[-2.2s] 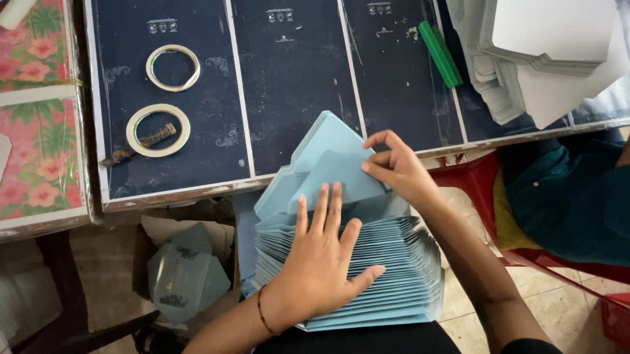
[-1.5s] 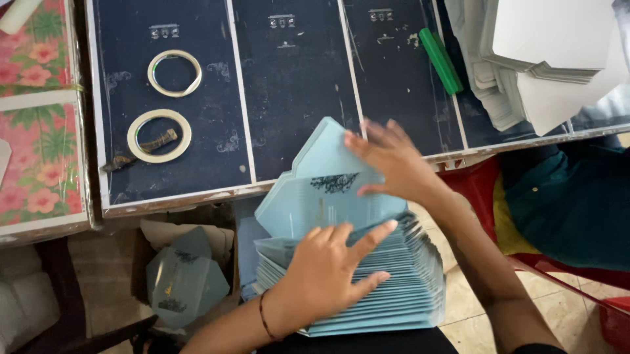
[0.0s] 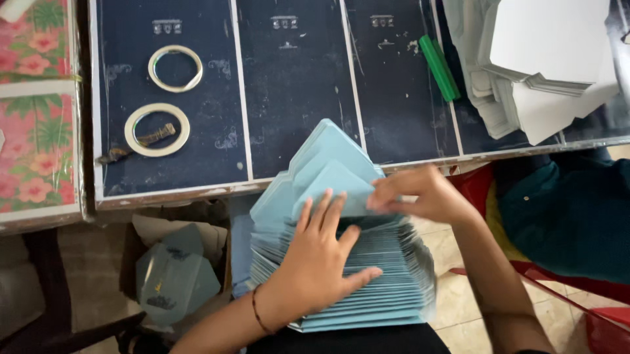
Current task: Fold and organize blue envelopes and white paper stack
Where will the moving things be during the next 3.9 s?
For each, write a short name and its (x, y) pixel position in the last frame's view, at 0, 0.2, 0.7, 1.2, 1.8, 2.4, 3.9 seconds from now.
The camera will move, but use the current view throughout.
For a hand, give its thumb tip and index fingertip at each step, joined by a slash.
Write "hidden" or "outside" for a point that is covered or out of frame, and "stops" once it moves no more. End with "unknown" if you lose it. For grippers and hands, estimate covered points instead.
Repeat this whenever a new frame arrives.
left hand: (383, 278)/(357, 240) (387, 282)/(358, 248) (380, 276)/(352, 239) (382, 273)/(360, 237) (386, 276)/(372, 230) (387, 275)/(374, 230) (384, 280)/(380, 226)
right hand: (375, 215)/(370, 200) (365, 179)/(367, 177) (355, 169)/(378, 183) (350, 181)/(368, 189) (377, 212)/(361, 193) (372, 202)/(356, 183) (360, 161)/(356, 134)

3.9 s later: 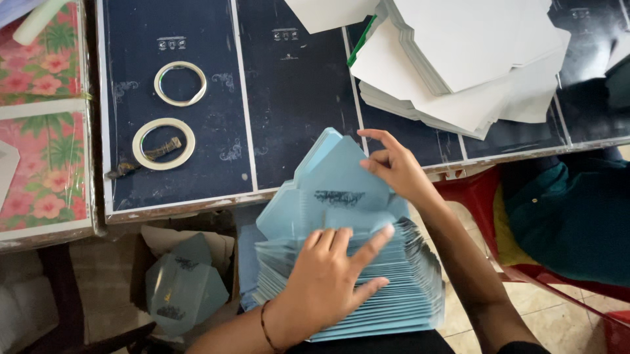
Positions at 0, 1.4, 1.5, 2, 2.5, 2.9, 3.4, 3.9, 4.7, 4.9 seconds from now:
left hand: (389, 288)/(383, 233) (393, 286)/(379, 232) (394, 287)/(383, 230) (393, 288)/(366, 245) (393, 289)/(367, 240) (394, 289)/(386, 227) (395, 288)/(380, 224) (393, 290)/(377, 236) (394, 294)/(360, 258) (395, 291)/(364, 250)
right hand: (362, 168)/(357, 142) (370, 209)/(361, 192) (365, 205)/(353, 164) (364, 206)/(352, 187) (358, 210)/(345, 181) (364, 201)/(350, 175) (366, 201)/(352, 177) (371, 206)/(359, 193) (363, 200)/(352, 182) (371, 200)/(359, 193)

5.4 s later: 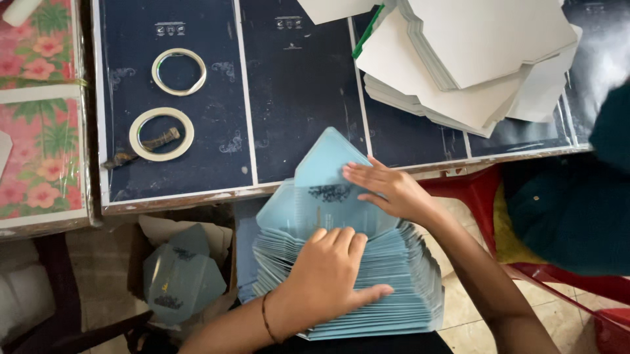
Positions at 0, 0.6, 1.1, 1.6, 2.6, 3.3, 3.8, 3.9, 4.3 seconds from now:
left hand: (394, 295)/(362, 247) (395, 289)/(363, 238) (388, 291)/(362, 224) (392, 296)/(375, 228) (393, 297)/(369, 234) (390, 294)/(377, 227) (395, 299)/(359, 247) (394, 298)/(364, 237) (395, 303)/(362, 244)
right hand: (359, 204)/(345, 179) (365, 204)/(373, 210) (365, 163)/(377, 178) (362, 199)/(354, 159) (375, 187)/(381, 189) (372, 161)/(372, 169) (363, 174)/(355, 158) (359, 187)/(351, 179) (364, 204)/(355, 186)

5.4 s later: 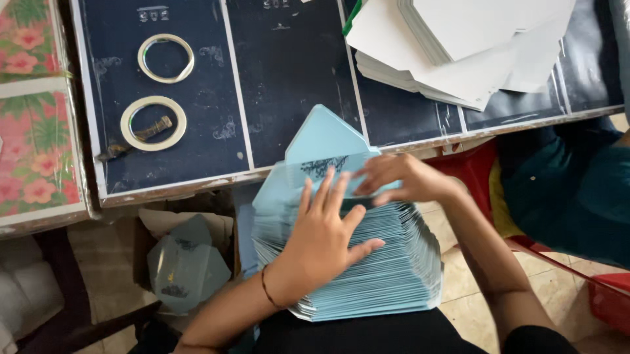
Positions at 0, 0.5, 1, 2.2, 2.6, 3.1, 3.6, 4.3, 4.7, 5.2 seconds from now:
left hand: (384, 248)/(361, 215) (383, 247)/(360, 212) (387, 251)/(359, 216) (382, 240)/(364, 196) (384, 244)/(355, 208) (380, 238)/(353, 210) (380, 246)/(356, 208) (383, 245)/(362, 196) (386, 248)/(357, 211) (384, 251)/(357, 215)
right hand: (372, 193)/(363, 192) (364, 190)/(360, 189) (362, 194)/(359, 190) (362, 170)/(355, 161) (357, 193)/(357, 187) (353, 169)/(369, 170) (349, 161)/(346, 147) (369, 176)/(350, 163) (360, 187)/(357, 183) (358, 176)/(353, 168)

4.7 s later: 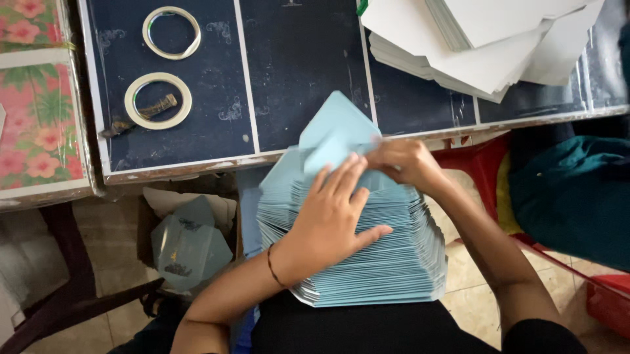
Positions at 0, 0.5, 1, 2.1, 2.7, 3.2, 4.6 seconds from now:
stack of light blue envelopes: (348, 209) (349, 211) (348, 211) (346, 210) (346, 222) (346, 207) (348, 208)
right hand: (367, 176)/(364, 172) (365, 165)/(360, 156) (358, 166)/(352, 146) (361, 155)/(356, 151) (379, 191)/(360, 179) (365, 124)/(374, 122) (357, 150)/(370, 142)

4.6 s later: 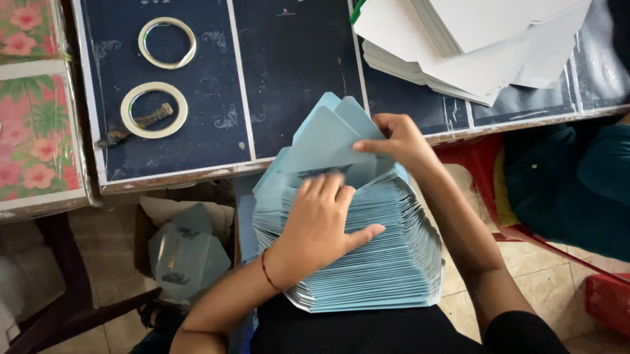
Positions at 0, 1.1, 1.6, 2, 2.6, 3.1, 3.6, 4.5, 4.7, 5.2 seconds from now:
stack of light blue envelopes: (345, 213) (344, 213) (344, 220) (347, 221) (340, 192) (338, 199) (331, 197) (342, 188) (335, 187) (331, 185)
left hand: (381, 238)/(351, 199) (381, 239)/(351, 194) (381, 233)/(341, 189) (383, 244)/(351, 196) (355, 219)/(351, 161) (359, 201)/(336, 153) (311, 223)/(298, 173) (215, 207)/(229, 154) (316, 191)/(299, 148) (328, 185)/(303, 147)
right hand: (354, 156)/(366, 148) (352, 141)/(352, 142) (353, 133)/(361, 143) (353, 144)/(350, 139) (347, 137)/(355, 143) (344, 167)/(360, 146) (418, 149)/(412, 151) (373, 198)/(387, 156) (355, 197)/(374, 168) (349, 201)/(345, 164)

